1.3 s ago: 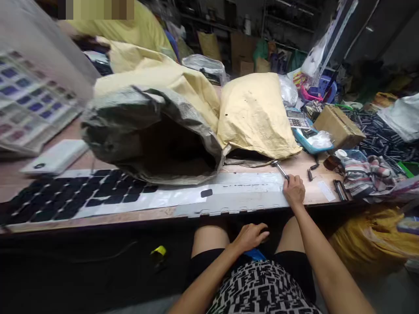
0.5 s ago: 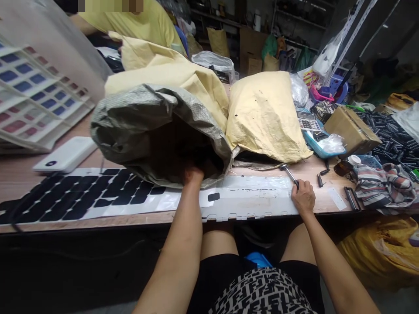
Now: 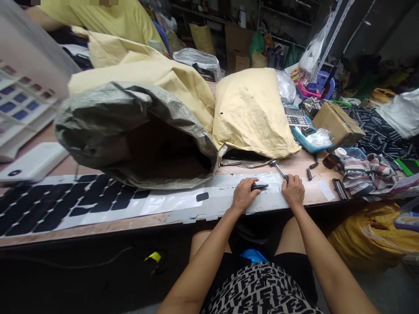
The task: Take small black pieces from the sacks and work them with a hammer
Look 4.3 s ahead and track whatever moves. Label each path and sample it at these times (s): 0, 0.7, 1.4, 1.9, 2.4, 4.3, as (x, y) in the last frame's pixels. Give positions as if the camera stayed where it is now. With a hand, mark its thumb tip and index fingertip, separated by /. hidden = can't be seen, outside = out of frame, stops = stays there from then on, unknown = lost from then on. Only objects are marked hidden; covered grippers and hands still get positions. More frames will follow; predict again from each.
small metal hammer: (280, 170) (285, 175) (273, 196) (281, 178) (279, 173) (279, 171)
left hand: (258, 189)/(259, 181) (257, 190)/(259, 186) (259, 189)/(260, 186) (259, 189)/(260, 186) (258, 182)/(260, 185) (181, 160)/(175, 155)
right hand: (286, 181)/(287, 177) (291, 186)/(289, 183) (279, 208)/(276, 203) (288, 189)/(287, 185) (286, 182)/(287, 178) (286, 182)/(287, 178)

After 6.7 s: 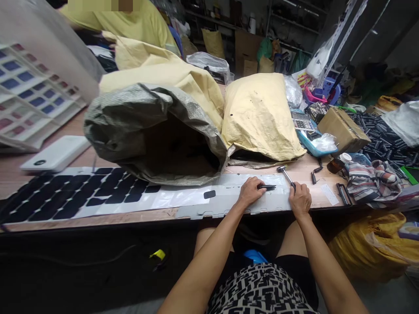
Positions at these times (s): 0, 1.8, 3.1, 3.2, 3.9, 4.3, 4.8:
small metal hammer: (287, 177) (287, 178) (279, 200) (277, 201) (288, 179) (286, 174) (287, 173)
left hand: (264, 189)/(265, 187) (201, 159)/(200, 159) (263, 191)/(263, 188) (263, 191)/(263, 188) (263, 191)/(264, 188) (263, 188)/(264, 190) (265, 198)/(266, 198)
right hand: (293, 188)/(295, 184) (293, 189)/(294, 184) (287, 213)/(283, 207) (286, 213)/(282, 207) (294, 188)/(294, 185) (292, 184)/(294, 181) (292, 184)/(294, 181)

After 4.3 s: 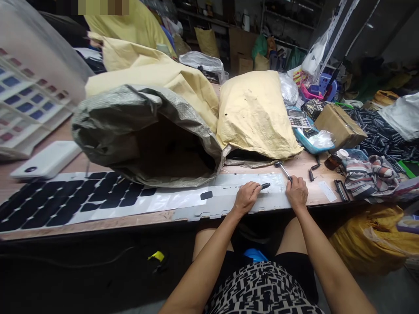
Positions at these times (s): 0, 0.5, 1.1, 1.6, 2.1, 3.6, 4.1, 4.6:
small metal hammer: (284, 172) (285, 171) (284, 171) (285, 172) (285, 172) (275, 196) (282, 182) (285, 170)
left hand: (261, 186)/(262, 189) (262, 196)/(263, 196) (269, 242)/(271, 231) unknown
right hand: (290, 182)/(292, 178) (290, 182)/(292, 179) (291, 182)/(292, 178) (291, 181)/(292, 177) (290, 182)/(292, 178) (283, 208)/(279, 203) (289, 193)/(287, 188) (291, 181)/(292, 177)

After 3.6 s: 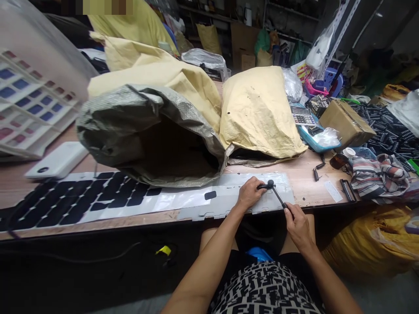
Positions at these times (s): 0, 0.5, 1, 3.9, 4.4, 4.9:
small metal hammer: (278, 197) (285, 182) (288, 170) stops
right hand: (286, 209)/(282, 204) (292, 194)/(291, 189) (294, 181)/(295, 177) stops

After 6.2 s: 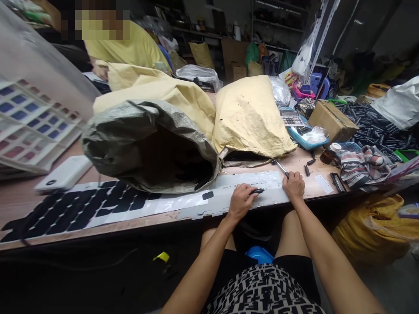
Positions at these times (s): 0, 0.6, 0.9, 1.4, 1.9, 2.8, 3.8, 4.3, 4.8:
small metal hammer: (281, 168) (290, 174) (278, 195) (274, 195) (282, 179) (283, 172) (283, 174) (283, 173) (279, 187)
small black piece: (257, 191) (262, 188) (264, 188) (263, 187) (263, 185) (273, 228) hidden hidden hidden
small black piece: hidden hidden hidden hidden hidden hidden (198, 181) (259, 188) (259, 187)
left hand: (254, 192)/(255, 188) (261, 190)/(263, 188) (261, 189)/(262, 189) (261, 188)/(262, 189) (261, 187)/(261, 188) (269, 230)/(271, 226) (206, 181)/(203, 179) (260, 191)/(259, 187) (259, 189)/(260, 186)
right hand: (286, 177)/(289, 176) (295, 184)/(293, 186) (285, 208)/(282, 200) (279, 209)/(276, 198) (288, 192)/(287, 185) (289, 184)/(289, 178) (289, 184)/(289, 178) (289, 184)/(289, 178) (287, 199)/(283, 191)

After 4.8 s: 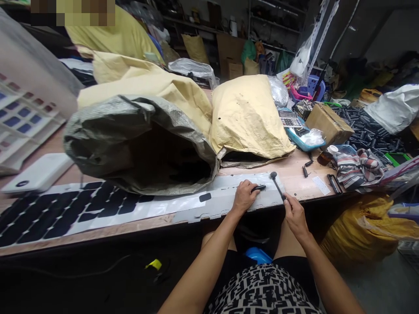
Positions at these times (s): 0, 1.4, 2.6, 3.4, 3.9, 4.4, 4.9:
small metal hammer: (279, 188) (277, 172) (278, 172) (278, 173) (277, 173) (275, 191) (269, 195)
small black piece: hidden hidden hidden (248, 183) (258, 187) stops
left hand: (258, 189)/(259, 186) (257, 186)/(258, 186) (194, 177)/(193, 176) (243, 185)/(244, 182) (258, 190)/(258, 186) stops
right hand: (287, 200)/(283, 192) (284, 181)/(284, 176) (284, 182)/(284, 176) (284, 182)/(284, 176) (283, 182)/(283, 176) (283, 202)/(278, 195) (277, 206)/(272, 199)

